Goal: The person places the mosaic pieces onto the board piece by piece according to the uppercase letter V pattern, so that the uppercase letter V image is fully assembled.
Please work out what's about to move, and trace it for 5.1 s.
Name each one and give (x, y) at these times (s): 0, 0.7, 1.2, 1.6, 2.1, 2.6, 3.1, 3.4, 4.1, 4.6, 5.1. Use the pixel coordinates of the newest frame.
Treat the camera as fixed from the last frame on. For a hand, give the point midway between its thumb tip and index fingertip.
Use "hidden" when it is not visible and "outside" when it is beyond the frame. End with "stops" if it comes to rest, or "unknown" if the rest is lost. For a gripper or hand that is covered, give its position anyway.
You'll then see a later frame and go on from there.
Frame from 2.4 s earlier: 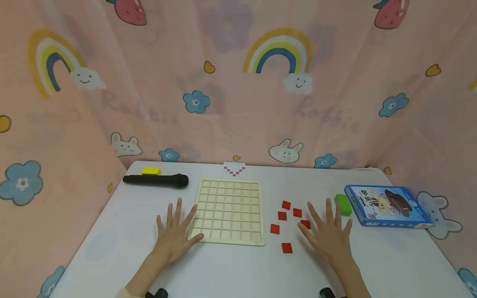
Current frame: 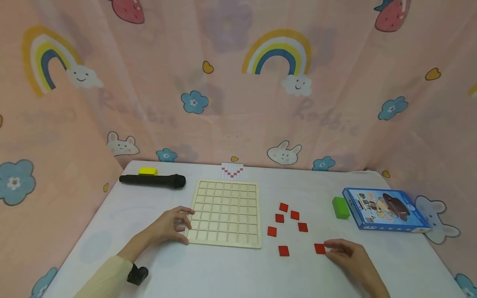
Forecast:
red square mosaic tile: (320, 248) (319, 246) (319, 241) (310, 234) (301, 228) (285, 224) (268, 224) (260, 224) (242, 224) (231, 224) (229, 225)
right hand: (330, 247) (327, 244) (328, 239) (320, 232) (311, 227) (296, 222) (279, 221) (270, 223) (251, 222) (241, 223) (238, 223)

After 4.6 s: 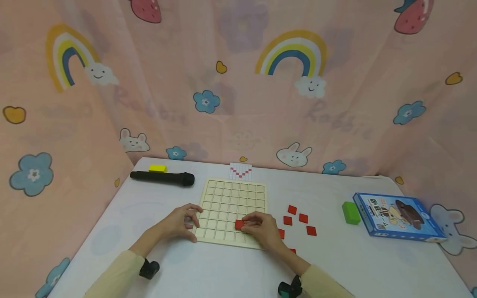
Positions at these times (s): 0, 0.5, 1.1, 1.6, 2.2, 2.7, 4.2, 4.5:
right hand: (249, 224) (246, 224) (243, 224) (245, 223) (243, 223) (273, 229) (298, 249) (299, 251)

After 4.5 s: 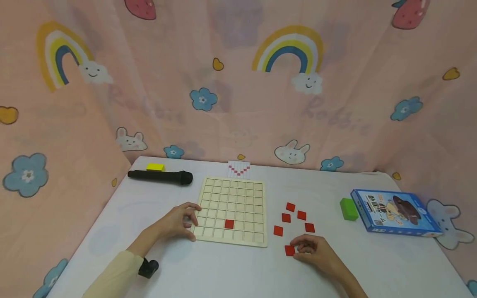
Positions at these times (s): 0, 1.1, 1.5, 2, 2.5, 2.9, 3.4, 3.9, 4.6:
red square mosaic tile: (290, 250) (291, 240) (287, 237) (278, 229) (263, 221) (251, 218) (236, 215) (225, 214) (221, 214)
right hand: (297, 248) (299, 235) (295, 232) (288, 225) (273, 217) (260, 214) (244, 211) (235, 211) (238, 210)

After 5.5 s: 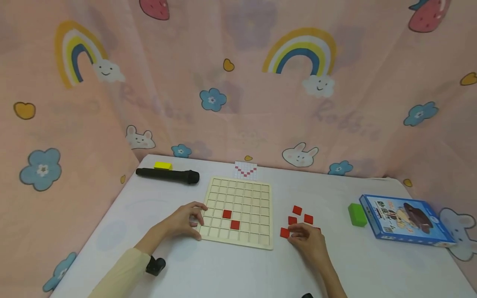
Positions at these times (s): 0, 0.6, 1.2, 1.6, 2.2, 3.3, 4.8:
red square mosaic tile: (285, 233) (284, 227) (271, 218) (262, 216) (246, 212) (224, 205) (220, 205)
right hand: (295, 231) (294, 225) (281, 216) (272, 214) (256, 210) (233, 202) (262, 205)

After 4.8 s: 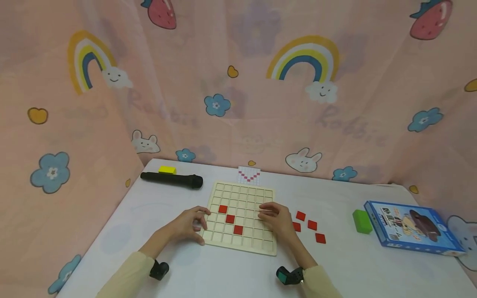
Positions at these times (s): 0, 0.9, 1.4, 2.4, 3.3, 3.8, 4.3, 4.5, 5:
red square mosaic tile: (320, 238) (320, 238) (320, 238) (312, 224) (276, 210) (262, 205) (244, 199) (234, 199) (221, 200)
right hand: (265, 210) (317, 220) (329, 234) (322, 221) (286, 207) (272, 203) (253, 197) (244, 197) (230, 197)

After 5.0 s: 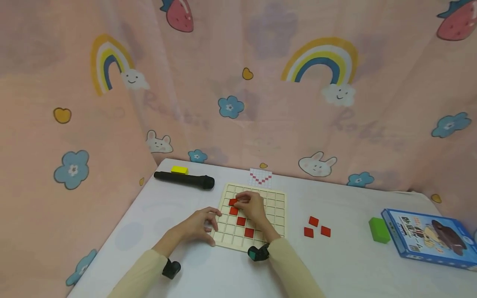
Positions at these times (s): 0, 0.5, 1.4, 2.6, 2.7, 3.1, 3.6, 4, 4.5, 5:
red square mosaic tile: (326, 231) (326, 231) hidden (327, 231) (327, 230) (321, 229) (306, 227) (289, 225) (271, 223) (261, 225)
right hand: (241, 199) (238, 199) (299, 216) (337, 227) (337, 227) (332, 225) (316, 223) (300, 222) (280, 220) (269, 222)

